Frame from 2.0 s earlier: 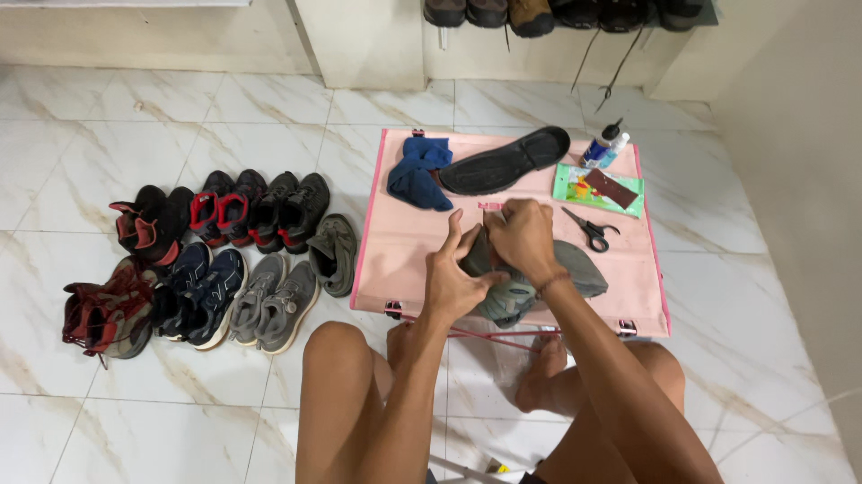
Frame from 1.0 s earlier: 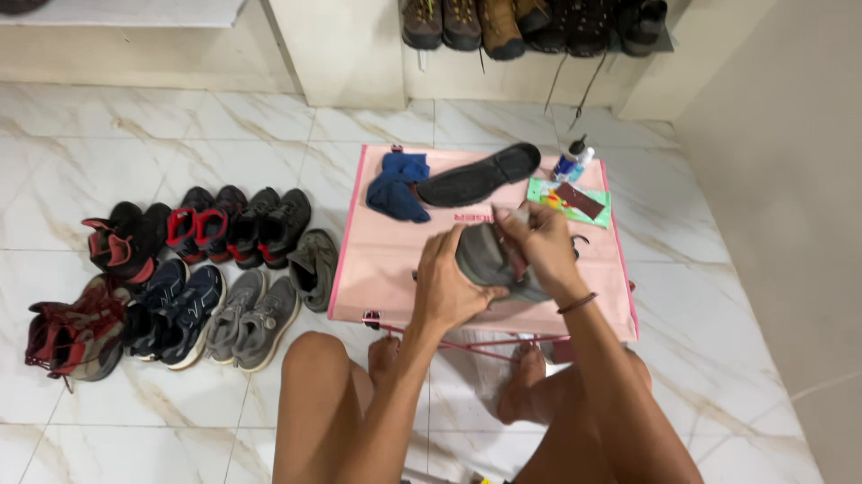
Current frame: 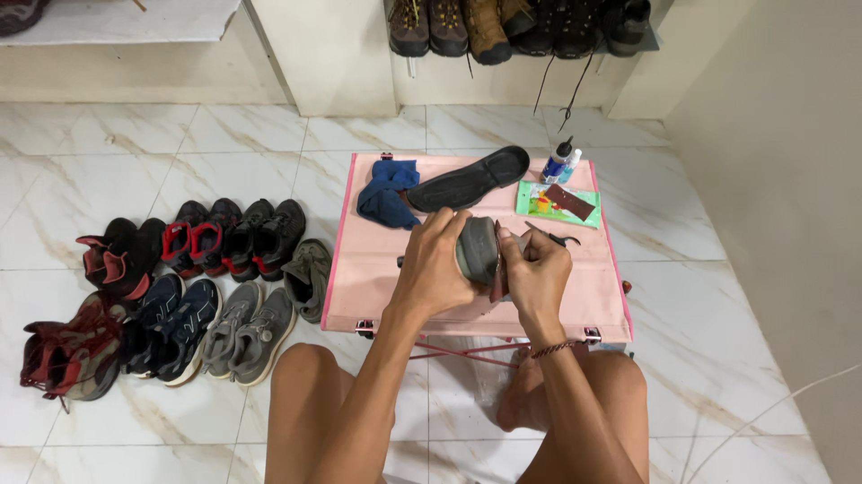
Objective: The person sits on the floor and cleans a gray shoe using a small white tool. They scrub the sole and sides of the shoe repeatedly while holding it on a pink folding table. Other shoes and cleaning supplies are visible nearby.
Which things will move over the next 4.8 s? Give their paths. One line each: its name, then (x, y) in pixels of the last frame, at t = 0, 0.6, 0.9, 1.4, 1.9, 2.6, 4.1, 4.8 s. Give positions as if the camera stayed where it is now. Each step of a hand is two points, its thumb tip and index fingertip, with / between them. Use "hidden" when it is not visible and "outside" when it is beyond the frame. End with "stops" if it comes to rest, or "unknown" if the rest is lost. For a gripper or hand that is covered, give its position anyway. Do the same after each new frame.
gray-green hiking shoe: (474, 255) (465, 258) (464, 261) (461, 260) (444, 266) (428, 276) (480, 235) (486, 239)
folded brown sandpaper piece: (500, 268) (480, 256) (476, 253) (480, 256) (467, 264) (455, 264) (568, 247) (533, 230)
left hand: (484, 290)/(473, 217) (476, 296)/(462, 225) (472, 302)/(461, 229) (473, 303)/(460, 229) (447, 303)/(442, 231) (441, 314)/(421, 249) (489, 260)/(496, 173) (490, 260)/(507, 189)
right hand: (508, 235)/(511, 260) (484, 215)/(495, 234) (478, 212)/(493, 232) (478, 213)/(491, 234) (469, 232)/(479, 253) (453, 241)/(468, 260) (587, 224)/(581, 238) (538, 226)/(533, 243)

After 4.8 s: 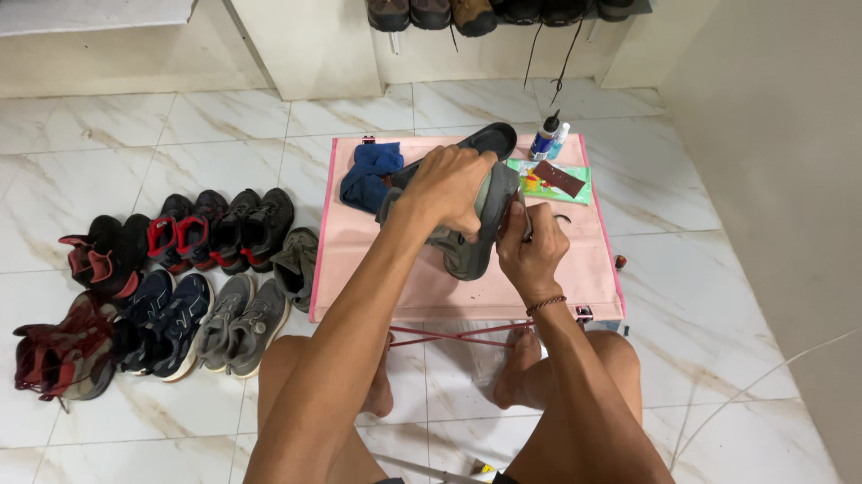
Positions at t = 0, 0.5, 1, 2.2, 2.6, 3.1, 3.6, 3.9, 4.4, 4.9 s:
gray-green hiking shoe: (469, 222) (468, 218) (465, 217) (459, 223) (456, 222) stops
folded brown sandpaper piece: (516, 210) (512, 213) hidden hidden hidden hidden hidden (496, 211) (513, 212) (496, 203)
left hand: (473, 243)/(488, 168) (473, 225)/(483, 141) (478, 219)/(487, 142) (468, 241)/(478, 169) (465, 237)/(473, 168) (457, 228)/(462, 156) (460, 228)/(465, 155) (472, 226)/(470, 153) (475, 227)/(478, 154) (468, 227)/(470, 153)
right hand: (521, 205)/(517, 224) (509, 206)/(509, 227) (511, 191)/(514, 212) (514, 210)/(507, 228) (506, 210)/(506, 230) (494, 209)/(494, 231) (492, 217)/(496, 242) (502, 208)/(500, 232) (513, 207)/(511, 227) (497, 197)/(494, 220)

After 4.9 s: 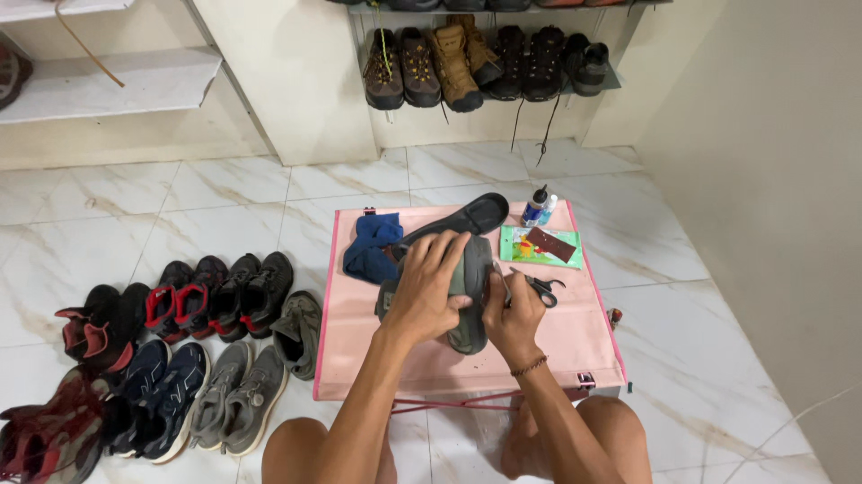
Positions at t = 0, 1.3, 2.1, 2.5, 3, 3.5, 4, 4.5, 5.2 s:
folded brown sandpaper piece: (496, 277) (500, 257) hidden hidden hidden hidden (497, 253) (508, 275) (541, 294)
left hand: (471, 302)/(470, 234) (485, 307)/(485, 261) (484, 313)/(482, 272) (484, 316)/(487, 276) (485, 311)/(484, 277) (481, 318)/(480, 278) (481, 314)/(483, 277) (487, 315)/(484, 281) (487, 321)/(486, 285)
right hand: (497, 272)/(495, 293) (505, 244)/(513, 259) (502, 258)/(511, 273) (506, 231)/(514, 243) (501, 236)/(513, 249) (501, 266)/(512, 289) (502, 235)/(514, 253) (509, 278)/(511, 303) (511, 247)/(520, 263)

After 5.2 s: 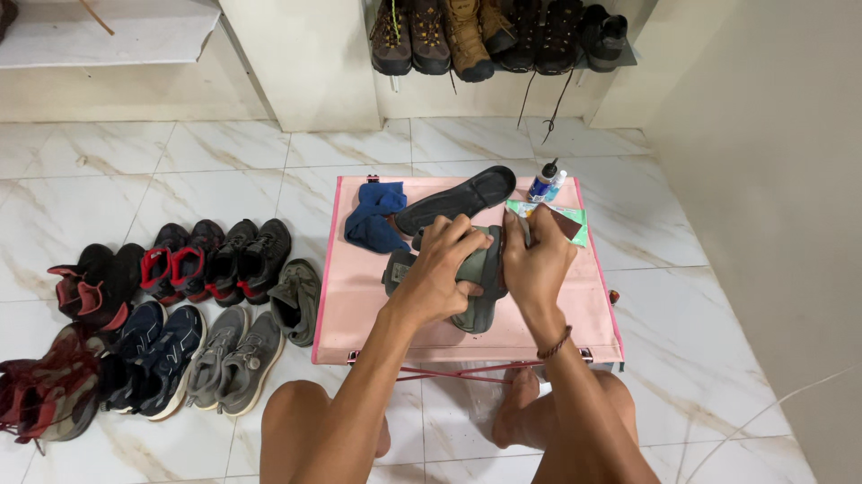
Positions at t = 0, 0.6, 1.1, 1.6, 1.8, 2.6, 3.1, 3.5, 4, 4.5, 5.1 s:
folded brown sandpaper piece: (543, 268) (569, 285) (512, 269) (491, 248) (491, 270) (518, 312) (522, 259) (513, 280) (500, 288) (496, 279) (462, 292)
left hand: (487, 292)/(487, 255) (484, 302)/(492, 266) (482, 300)/(494, 235) (478, 292)/(482, 236) (478, 287)/(484, 231) (487, 307)/(497, 252) (448, 306)/(492, 255) (453, 306)/(497, 258) (455, 308)/(496, 260) (456, 295)/(493, 238) (438, 292)/(477, 230)
right hand: (515, 218)/(523, 235) (599, 264)/(591, 281) (521, 247)/(528, 262) (501, 244)/(506, 268) (496, 270)/(504, 294) (532, 289)/(536, 305) (522, 245)/(517, 252) (511, 266)/(519, 274) (499, 276)/(511, 283) (511, 265)/(504, 284) (474, 276)/(471, 296)

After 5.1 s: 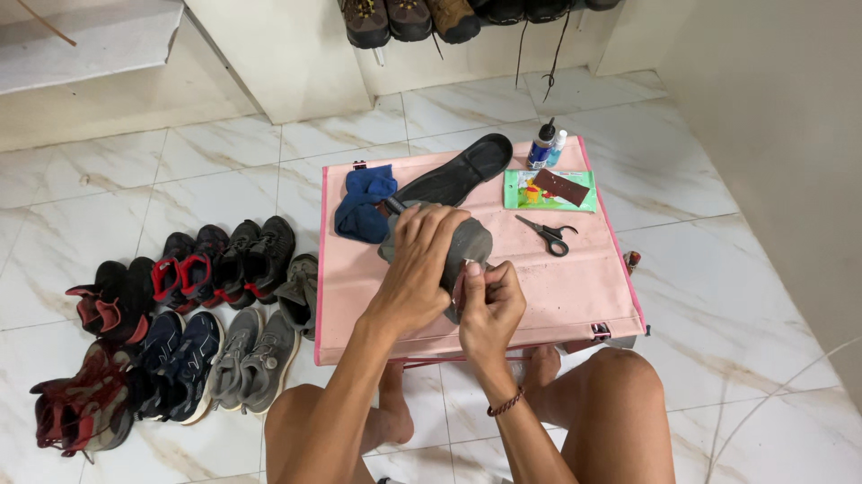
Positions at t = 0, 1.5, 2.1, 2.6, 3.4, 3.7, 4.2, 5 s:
folded brown sandpaper piece: (462, 281) (498, 242) (499, 246) (465, 273) (486, 239) (477, 250) (478, 273) (484, 270)
left hand: (435, 283)/(469, 213) (451, 285)/(484, 224) (457, 284)/(489, 226) (462, 275)/(481, 222) (446, 274)/(479, 212) (444, 279)/(474, 214) (459, 283)/(486, 222) (455, 280)/(489, 222)
right hand: (473, 262)/(472, 284) (514, 233)/(504, 261) (518, 233)/(514, 263) (485, 261)/(483, 283) (503, 228)/(498, 248) (494, 231)/(491, 253) (489, 254)/(489, 279) (501, 251)/(499, 274)

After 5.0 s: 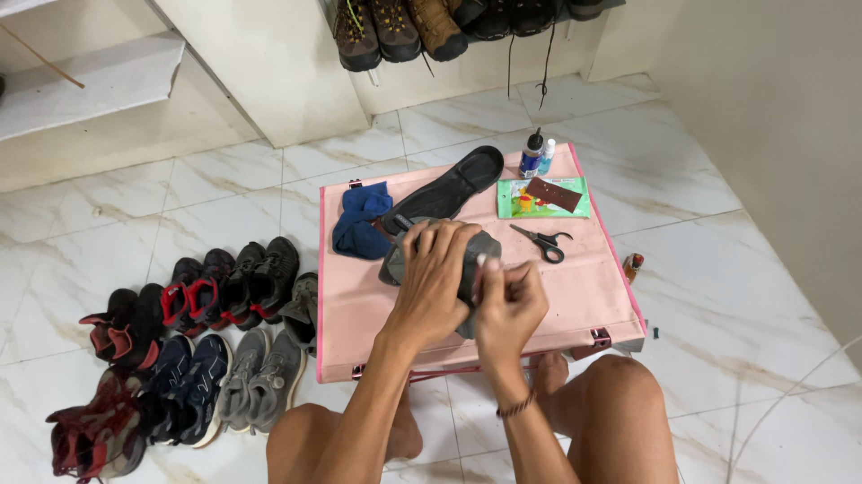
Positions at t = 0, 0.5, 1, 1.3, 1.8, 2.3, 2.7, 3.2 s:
gray-green hiking shoe: (451, 269) (449, 273) (451, 271) (454, 274) (450, 277) (433, 277) (424, 286) (422, 281)
folded brown sandpaper piece: (478, 280) (490, 267) (491, 268) (498, 277) (480, 302) (525, 291) (527, 276) (476, 265)
left hand: (450, 291)/(479, 232) (447, 292)/(481, 230) (444, 290)/(477, 227) (438, 293)/(470, 227) (435, 300)/(468, 233) (405, 307)/(418, 225) (425, 291)/(402, 221) (437, 291)/(411, 219)
right hand: (495, 259)/(493, 283) (506, 250)/(505, 272) (503, 253)/(500, 275) (516, 257)/(514, 277) (486, 286)/(487, 304) (531, 283)/(522, 292) (517, 274)/(517, 279) (470, 267)/(469, 287)

